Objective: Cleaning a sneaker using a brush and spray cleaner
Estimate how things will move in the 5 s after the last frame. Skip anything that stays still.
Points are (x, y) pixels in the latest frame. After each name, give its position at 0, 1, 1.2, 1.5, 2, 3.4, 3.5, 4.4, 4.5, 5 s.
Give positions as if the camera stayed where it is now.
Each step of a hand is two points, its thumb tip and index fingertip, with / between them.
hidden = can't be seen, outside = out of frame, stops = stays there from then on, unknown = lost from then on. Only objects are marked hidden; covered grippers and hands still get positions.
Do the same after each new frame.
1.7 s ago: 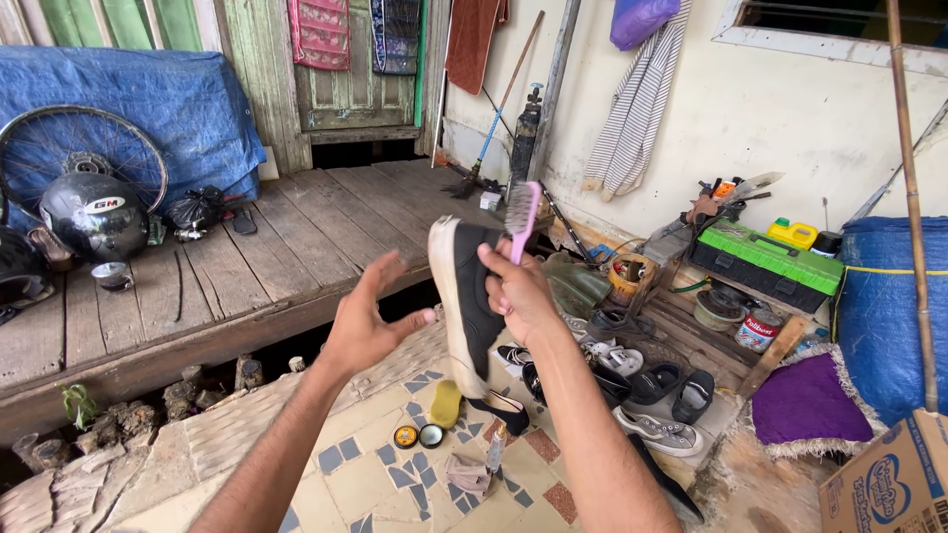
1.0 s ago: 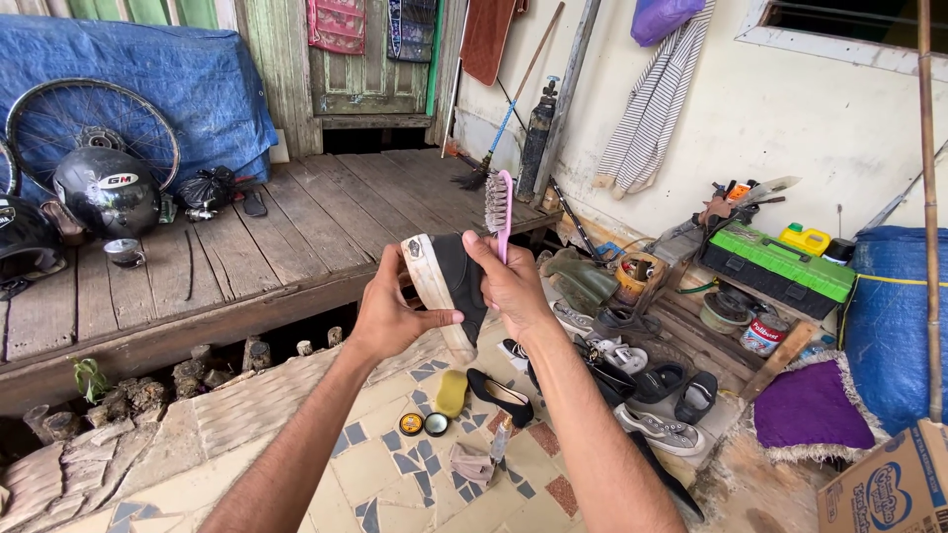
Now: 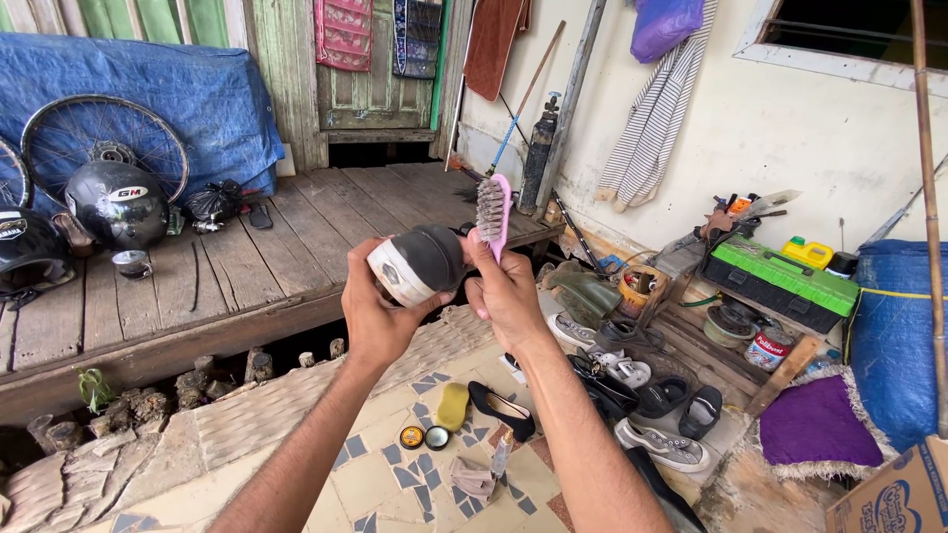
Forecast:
black sneaker with white sole: (419, 266) (393, 219) (389, 220) (384, 201) (385, 208) (392, 152) (391, 152) (374, 180) (377, 189) (448, 213)
pink scrub brush: (495, 216) (522, 226) (519, 231) (519, 229) (506, 238) (502, 242) (499, 242) (518, 236) (516, 226) (520, 198)
left hand: (446, 295)/(385, 240) (371, 242)/(342, 201) (365, 238)/(342, 203) (407, 233)/(386, 214) (417, 245)/(405, 226) (424, 250)/(397, 196) (427, 253)/(401, 199) (371, 234)/(388, 202) (384, 244)/(384, 212) (435, 305)/(406, 229)
right hand: (482, 233)/(451, 255) (489, 273)/(503, 234) (477, 286)/(491, 240) (461, 277)/(482, 230) (451, 286)/(495, 242) (448, 282)/(462, 249) (444, 284)/(459, 253) (527, 242)/(488, 259) (528, 244)/(497, 261) (516, 216)/(495, 221)

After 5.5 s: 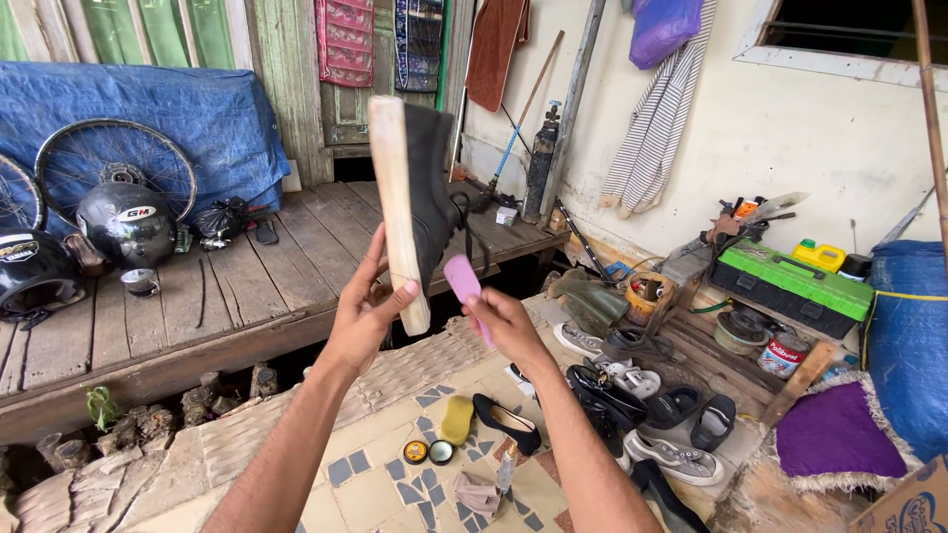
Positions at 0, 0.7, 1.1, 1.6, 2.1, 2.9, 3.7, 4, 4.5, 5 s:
black sneaker with white sole: (410, 204) (400, 190) (357, 192) (390, 193) (366, 198) (455, 219) (469, 244) stops
pink scrub brush: (467, 289) (427, 240) (484, 290) (418, 251) (512, 262) (532, 215) (558, 208) (560, 206) (549, 211) (546, 207)
left hand: (419, 288)/(384, 225) (408, 284)/(383, 226) (358, 260)/(366, 219) (387, 276)/(389, 229) (364, 266)/(372, 223) (430, 308)/(417, 240) (439, 336)/(417, 249) (443, 342)/(423, 256) stops
right hand: (472, 299)/(465, 313) (435, 257)/(438, 269) (489, 309)/(494, 319) (435, 265)/(442, 286) (509, 282)/(511, 301) (461, 262)/(482, 222) (488, 237)/(489, 221) (526, 226)/(516, 259) (477, 257)/(488, 223) (503, 232)/(514, 260)

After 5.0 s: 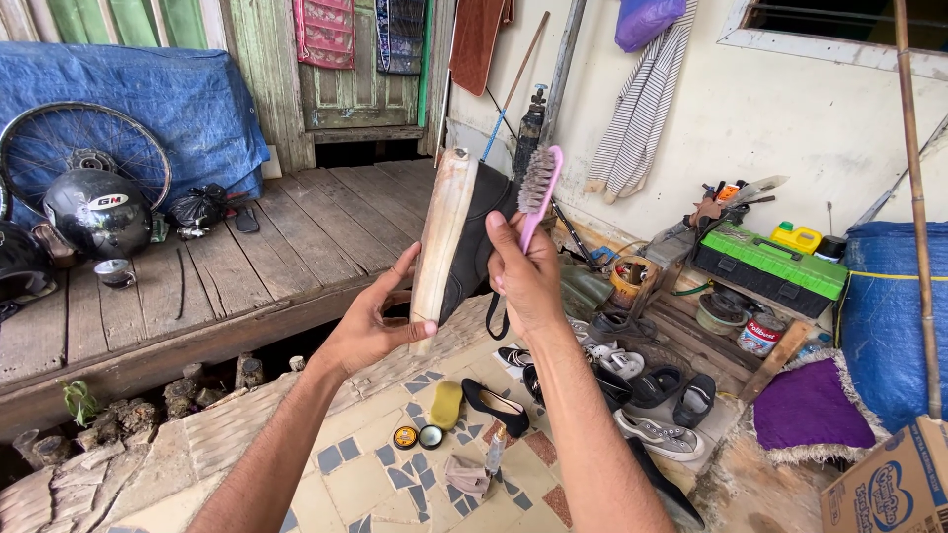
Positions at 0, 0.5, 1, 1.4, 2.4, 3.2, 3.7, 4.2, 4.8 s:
black sneaker with white sole: (459, 234) (441, 308) (427, 273) (439, 253) (457, 242) (522, 221) (461, 261) (434, 289) (436, 296)
pink scrub brush: (539, 194) (454, 242) (481, 215) (510, 210) (515, 215) (496, 223) (520, 198) (497, 205) (465, 225)
left hand: (438, 333)/(415, 242) (426, 295)/(400, 219) (439, 309)/(409, 241) (426, 287)/(401, 230) (434, 287)/(416, 256) (444, 303)/(420, 239) (443, 291)/(419, 220) (441, 308)/(405, 233) (445, 307)/(407, 232)
right hand: (495, 219)/(506, 248) (445, 269)/(442, 270) (445, 253)/(462, 263) (463, 246)/(461, 240) (470, 247)/(467, 232) (460, 248)/(463, 245) (471, 230)/(468, 228) (445, 251)/(453, 243) (460, 244)/(466, 260)

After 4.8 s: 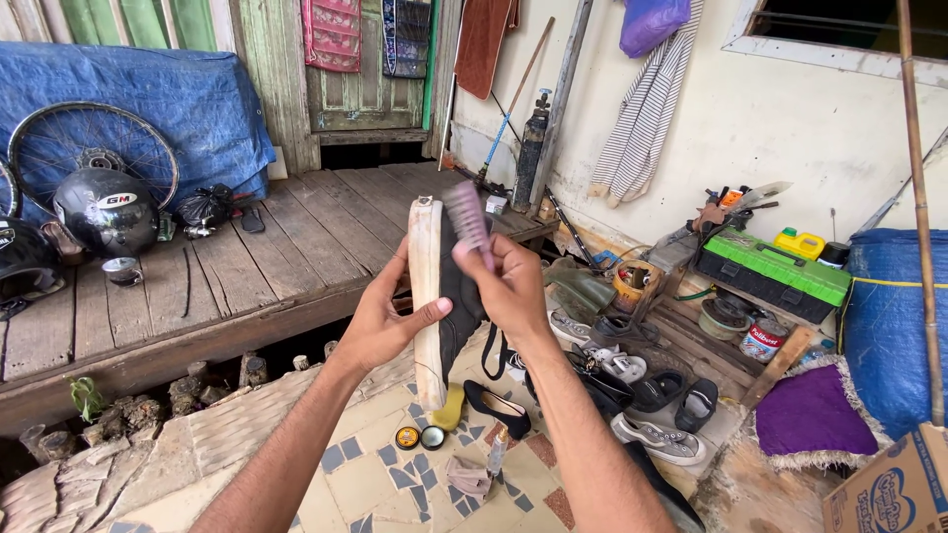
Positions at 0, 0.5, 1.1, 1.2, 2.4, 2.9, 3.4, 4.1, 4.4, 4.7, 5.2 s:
black sneaker with white sole: (441, 296) (416, 283) (435, 265) (431, 258) (381, 215) (377, 221) (377, 230) (388, 243) (422, 262) (436, 275) (429, 354)
pink scrub brush: (471, 227) (450, 268) (480, 219) (481, 217) (421, 275) (420, 288) (481, 285) (507, 238) (507, 220) (485, 225) (452, 316)
left hand: (450, 307)/(414, 233) (422, 273)/(397, 221) (431, 293)/(424, 253) (428, 291)/(415, 248) (379, 267)/(377, 221) (359, 263)/(374, 227) (344, 264)/(380, 252) (342, 259)/(391, 252) (391, 277)/(414, 256) (418, 304)/(424, 262) (421, 334)/(425, 322)
right hand: (466, 246)/(471, 261) (445, 309)/(446, 288) (465, 245)/(466, 238) (468, 246)/(484, 232) (424, 290)/(426, 304) (429, 295)/(433, 310) (488, 295)/(497, 313) (510, 262)/(508, 284) (478, 255)/(477, 239) (457, 269)/(454, 261) (453, 351)/(447, 338)

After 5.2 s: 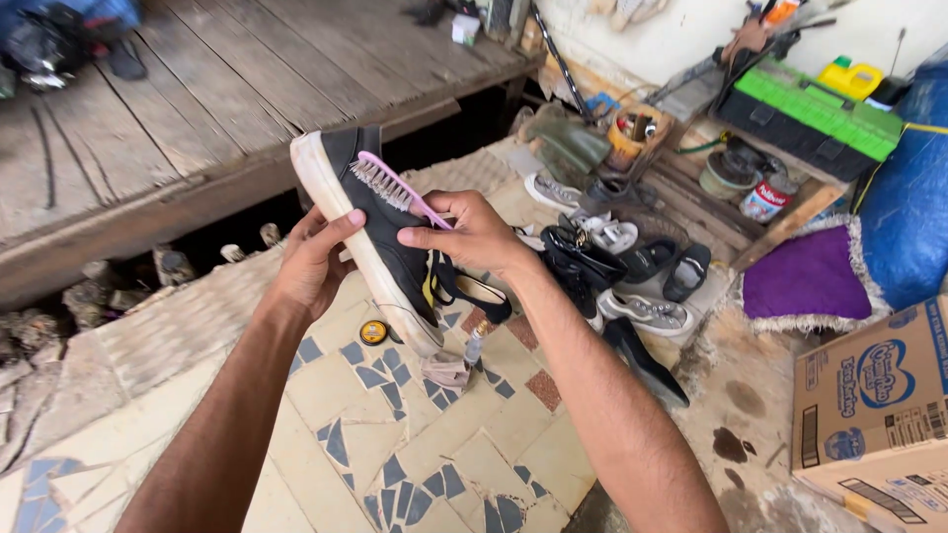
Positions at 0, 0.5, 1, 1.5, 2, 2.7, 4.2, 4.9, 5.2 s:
black sneaker with white sole: (373, 241) (376, 319) (388, 343) (386, 308) (331, 153) (242, 105) (225, 77) (237, 91) (226, 87)
pink scrub brush: (397, 190) (440, 319) (431, 353) stops
clear spray bottle with gold nozzle: (476, 346) (476, 346) (476, 346) (488, 310) (514, 98) (376, 179) (403, 164) (247, 196) (368, 169)
left hand: (358, 216)/(365, 197) (367, 307)/(357, 288) (378, 331)/(370, 316) (377, 303)/(361, 289) (333, 167)/(275, 110) (225, 129)/(136, 81) (167, 96)/(74, 54) (240, 118)/(132, 77) (209, 107)/(99, 61)
right hand: (405, 236)/(396, 219) (447, 328)/(451, 339) (455, 380)/(487, 378) (474, 318)/(489, 308) (523, 83)/(537, 74) (434, 107)/(348, 89) (406, 145)/(417, 61) (323, 162)/(316, 64) (383, 151)/(378, 72)

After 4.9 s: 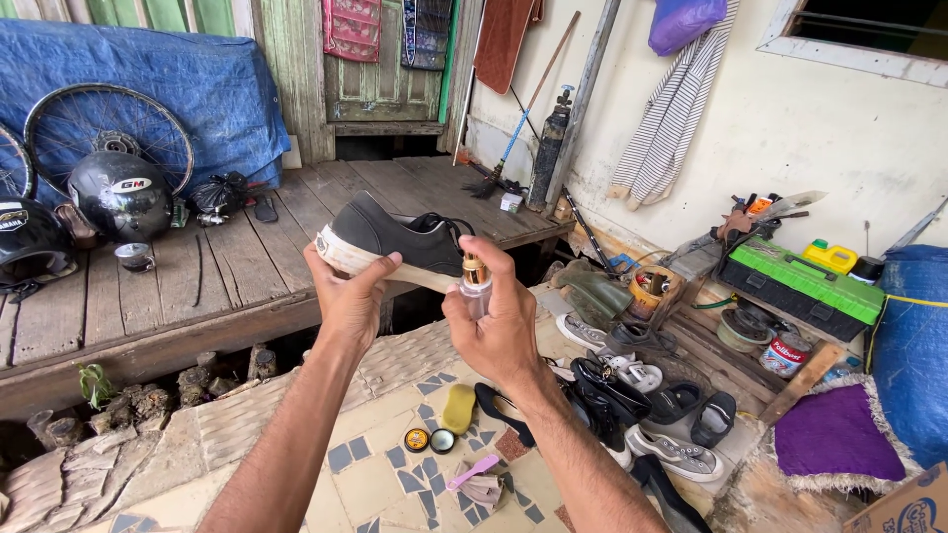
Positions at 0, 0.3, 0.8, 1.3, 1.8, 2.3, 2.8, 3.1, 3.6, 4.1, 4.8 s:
black sneaker with white sole: (394, 246) (390, 243) (386, 306) (429, 329) (490, 285) (451, 222) (419, 201) (417, 206) (435, 220) (437, 222) (414, 204)
clear spray bottle with gold nozzle: (476, 299) (495, 294) (509, 303) (484, 308) (531, 289) (521, 277) (478, 289) (522, 271) (558, 264) (551, 273) (501, 270)
left hand: (394, 261)/(339, 235) (381, 254)/(326, 227) (352, 233)/(353, 230) (409, 247)/(413, 254) (474, 359)/(451, 260) (425, 295)/(387, 214) (409, 280)/(344, 202) (401, 284)/(345, 214) (403, 301)/(363, 226) (405, 305)/(363, 239) (394, 277)/(358, 244)
right hand: (455, 290)/(471, 242) (479, 287)/(487, 242) (472, 287)/(480, 257) (439, 301)/(456, 293) (514, 253)/(529, 252) (506, 258)/(522, 234) (455, 278)/(468, 232) (503, 255)/(532, 208) (540, 243)/(576, 199) (535, 255)/(572, 202) (480, 256)/(502, 207)

